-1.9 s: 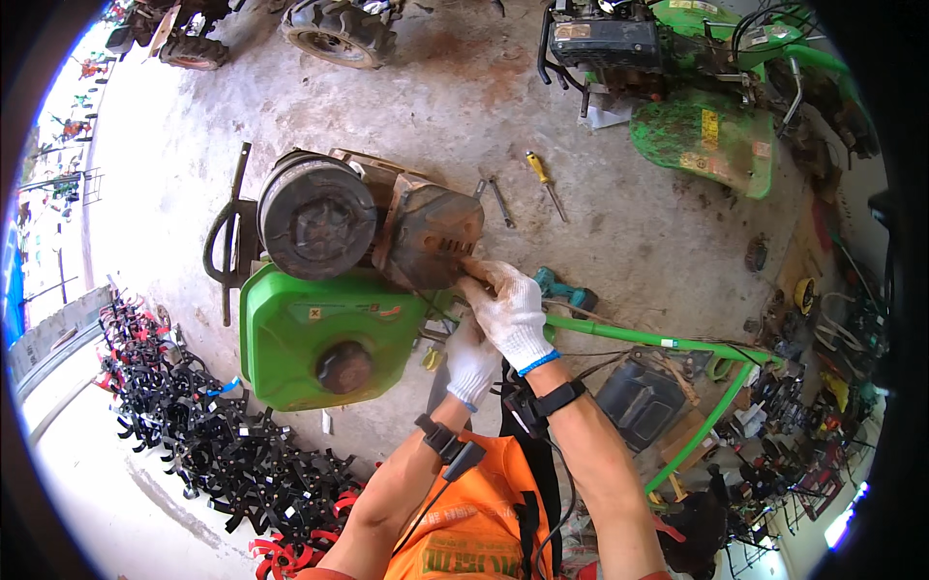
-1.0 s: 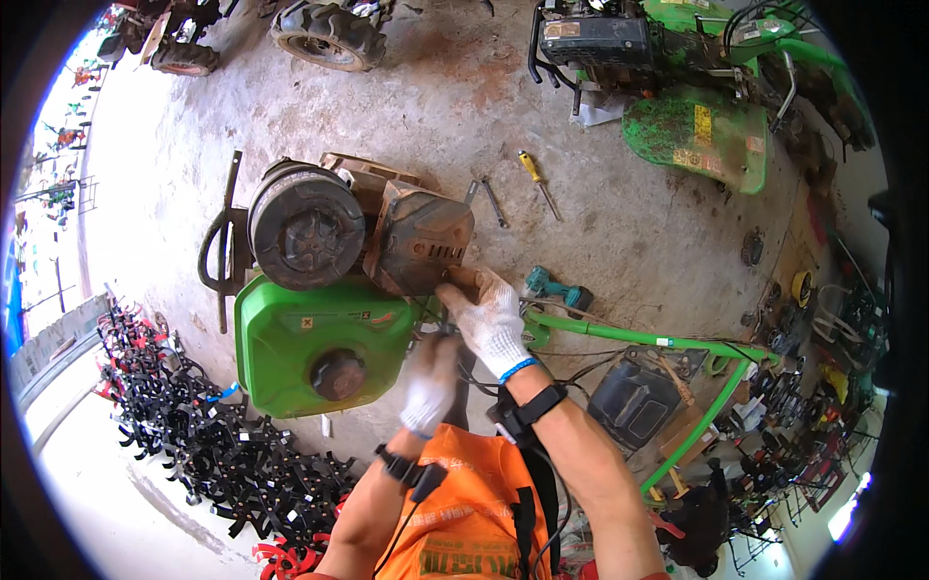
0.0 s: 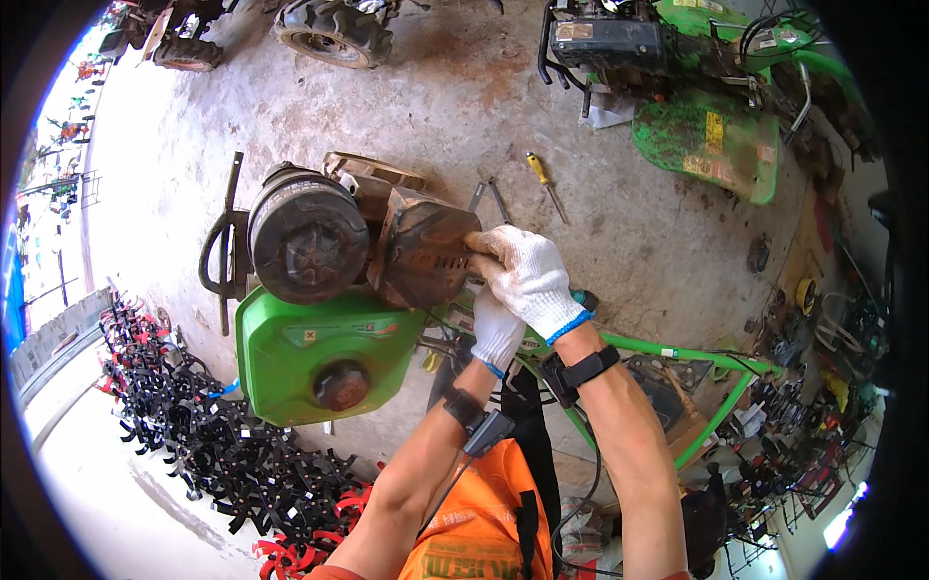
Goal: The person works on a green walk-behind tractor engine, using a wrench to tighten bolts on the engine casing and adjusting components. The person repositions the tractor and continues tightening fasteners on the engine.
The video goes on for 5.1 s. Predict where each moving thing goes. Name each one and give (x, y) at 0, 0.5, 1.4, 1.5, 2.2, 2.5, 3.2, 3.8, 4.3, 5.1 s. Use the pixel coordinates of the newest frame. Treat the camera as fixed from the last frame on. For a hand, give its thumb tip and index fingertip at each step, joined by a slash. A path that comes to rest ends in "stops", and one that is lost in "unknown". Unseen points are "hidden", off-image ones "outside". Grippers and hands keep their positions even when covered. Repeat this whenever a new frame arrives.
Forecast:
small dark metal wrench: (465, 285) (454, 290) (462, 263) (463, 265) (441, 290) (430, 301) (480, 269) (477, 268) (461, 290) (448, 271)
left hand: (528, 284)/(513, 273) (444, 323)/(456, 325) (526, 293)/(513, 282) (525, 294)/(512, 284) (516, 272)/(532, 262) (433, 343)/(441, 341) (517, 298)/(514, 285) (511, 293)/(508, 278) (456, 321)/(458, 322) (489, 304)/(495, 298)
right hand: (477, 260)/(472, 239) (460, 258)/(473, 244) (453, 271)/(445, 249) (451, 274)/(443, 249) (460, 275)/(448, 253) (431, 274)/(444, 253) (478, 262)/(475, 242) (473, 258)/(476, 243) (458, 262)/(470, 244) (440, 278)/(441, 253)

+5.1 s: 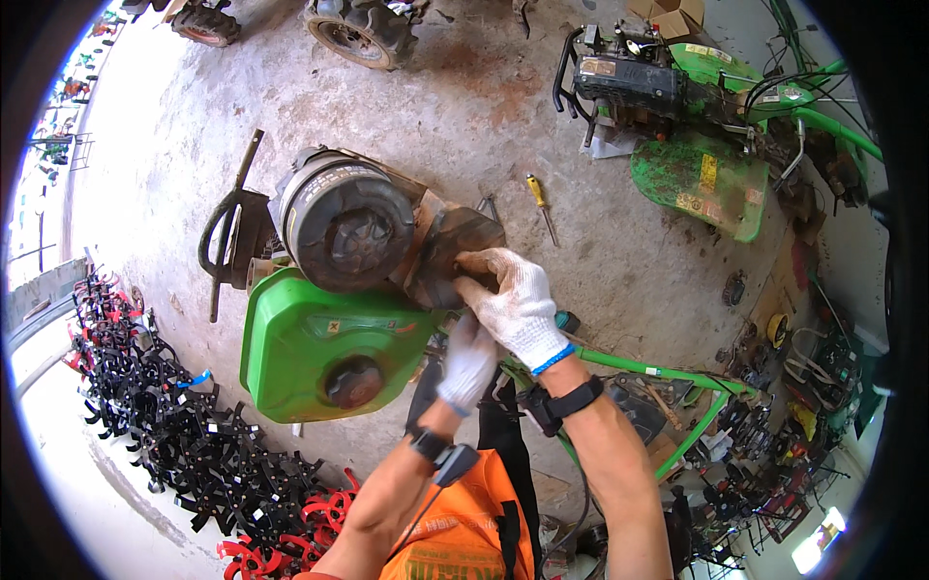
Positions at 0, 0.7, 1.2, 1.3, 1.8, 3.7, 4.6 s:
small dark metal wrench: (462, 278) (458, 290) (467, 282) (465, 280) (456, 308) (462, 282) (440, 314)
left hand: (496, 314)/(500, 309) (470, 337)/(474, 330) (506, 315)/(500, 303) (498, 320)/(494, 309) (477, 358)/(477, 347) (488, 324)/(486, 310) (438, 345)/(436, 336)
right hand: (458, 283)/(460, 260) (459, 291)/(465, 264) (469, 285)/(464, 259) (464, 285)/(463, 260) (461, 309)/(468, 282) (461, 283)/(465, 259) (443, 287)/(458, 263)

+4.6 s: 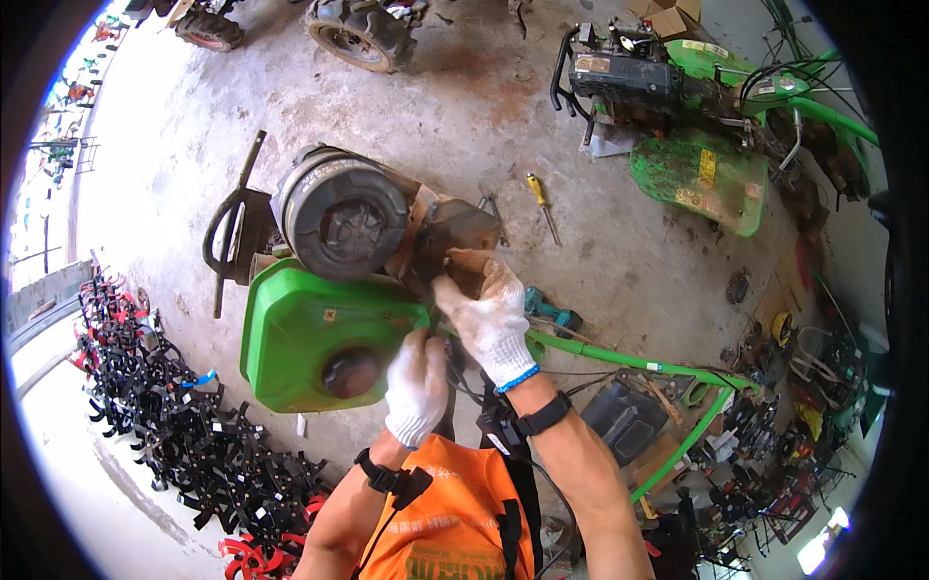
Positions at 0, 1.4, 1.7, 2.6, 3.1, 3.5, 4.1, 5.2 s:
small dark metal wrench: (437, 307) (423, 288) (444, 281) (412, 303) (426, 285) (443, 278) (467, 316) (491, 290)
left hand: (435, 338)/(434, 330) (442, 340)/(433, 325) (482, 329)/(468, 311) (401, 333)/(410, 335) (445, 339)/(436, 324) (478, 335)/(461, 315) (458, 372)/(458, 357) (497, 318)/(502, 303)
right hand: (439, 280)/(454, 257) (427, 291)/(434, 268) (447, 286)/(452, 262) (418, 278)/(437, 260) (440, 292)/(445, 268) (455, 276)/(451, 255) (465, 273)/(477, 255) (489, 275)/(500, 255)

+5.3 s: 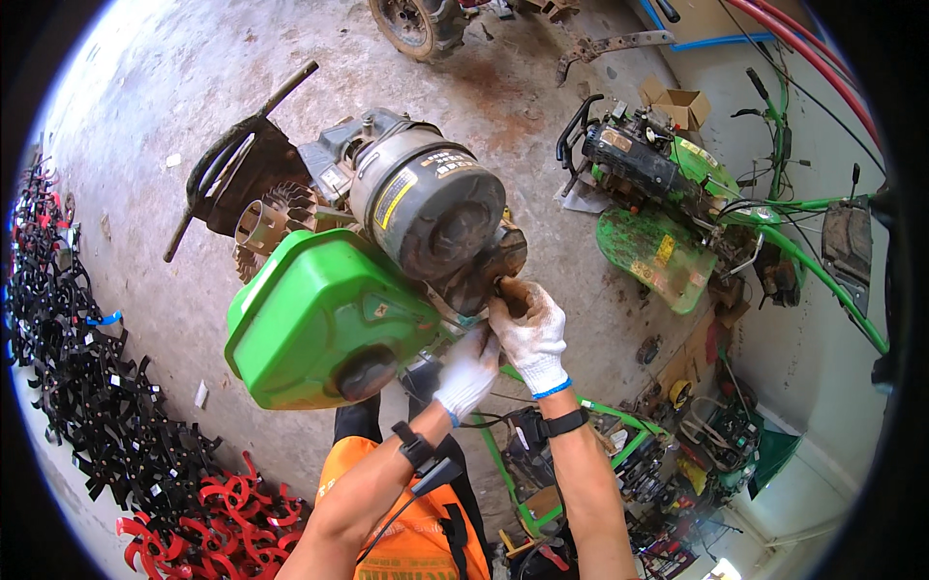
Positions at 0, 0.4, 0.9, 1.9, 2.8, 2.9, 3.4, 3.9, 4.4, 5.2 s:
small dark metal wrench: (492, 307) (497, 299) (458, 309) (469, 287) (490, 297) (486, 295) (491, 298) (490, 300) (490, 299) (483, 296)
left hand: (494, 334)/(497, 322) (502, 325)/(498, 316) (441, 331)/(441, 309) (446, 298)/(441, 277) (502, 344)/(484, 325) (508, 336)/(491, 324) (521, 322)/(507, 310) (497, 326)/(500, 315) (495, 325)/(500, 310) (500, 332)/(492, 320)
right hand: (494, 300)/(504, 283) (495, 297)/(503, 280) (489, 290)/(484, 285) (482, 288)/(491, 272) (488, 305)/(497, 280) (492, 302)/(497, 280) (503, 301)/(497, 274) (497, 302)/(497, 280) (492, 300)/(498, 278) (496, 305)/(501, 288)

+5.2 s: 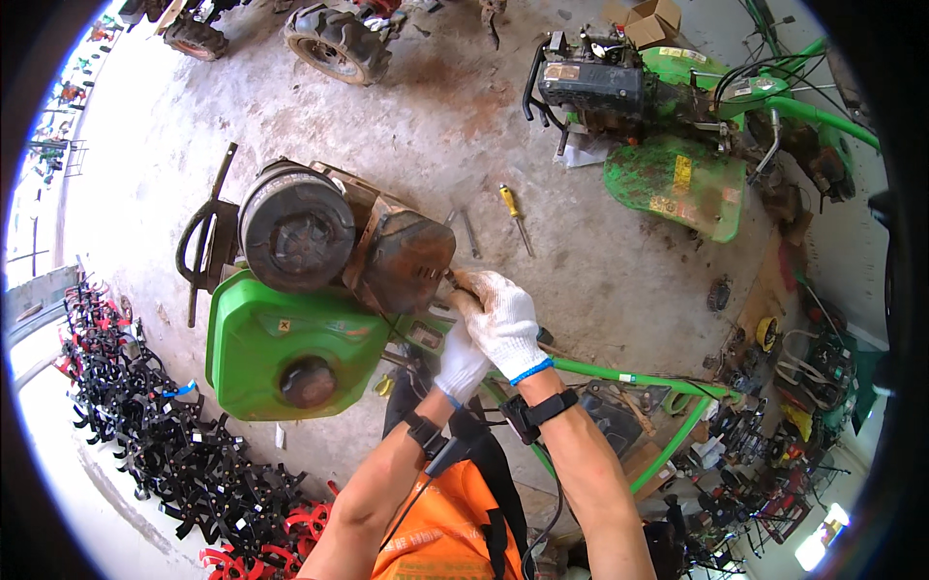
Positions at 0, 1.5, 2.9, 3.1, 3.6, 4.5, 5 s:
small dark metal wrench: (454, 287) (405, 258) (420, 232) (424, 237) hidden hidden (399, 306)
left hand: (493, 319)/(488, 309) (380, 269)/(373, 250) (437, 121)/(445, 153) (416, 122)/(433, 154) (406, 355)/(395, 338) (466, 324)/(469, 314) (368, 328)/(371, 315)
right hand: (455, 294)/(458, 274) (460, 350)/(462, 332) (403, 310)/(411, 289) (419, 323)/(420, 307) (412, 339)/(409, 338) (439, 318)/(445, 310) (404, 312)/(391, 319)

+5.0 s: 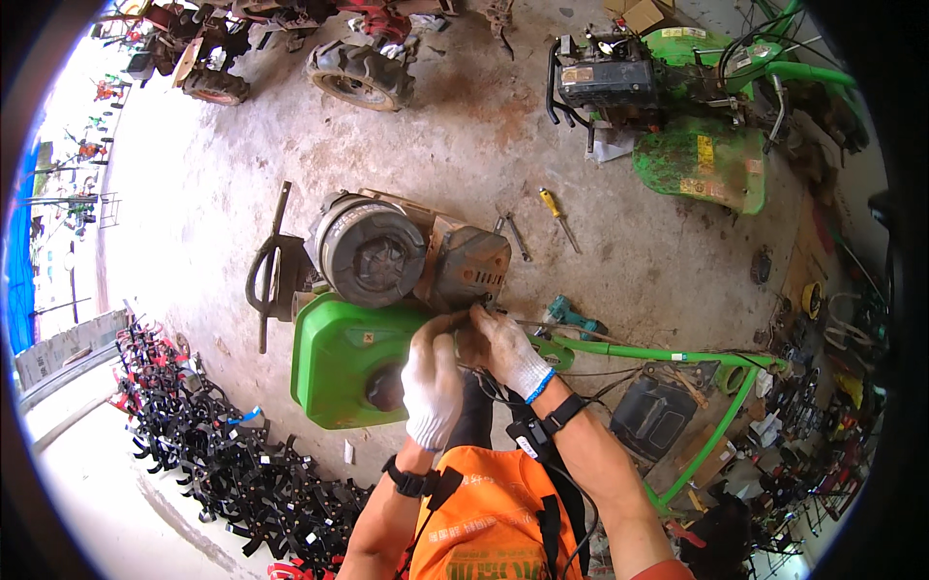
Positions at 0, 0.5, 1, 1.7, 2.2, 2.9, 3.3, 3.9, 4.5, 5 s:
small dark metal wrench: (467, 312) (492, 296) (498, 302) (496, 305) (490, 309) (492, 311) (496, 314) hidden hidden hidden
left hand: (442, 333)/(443, 322) (514, 235)/(512, 230) (536, 324)/(538, 316) (536, 343)/(545, 344) (484, 345)/(481, 334) (524, 367)/(534, 355) (548, 361)/(550, 351) (564, 336)/(571, 325) (540, 393)/(540, 383) (348, 364)/(324, 326)
right hand: (471, 317)/(459, 325) (477, 319)/(470, 328) (536, 354)/(531, 367) (486, 315)/(493, 308) (479, 319)/(482, 315) (479, 326)/(481, 317) (494, 334)/(506, 323) (512, 308)/(510, 302) (494, 312)/(503, 301) (498, 301)/(513, 296)

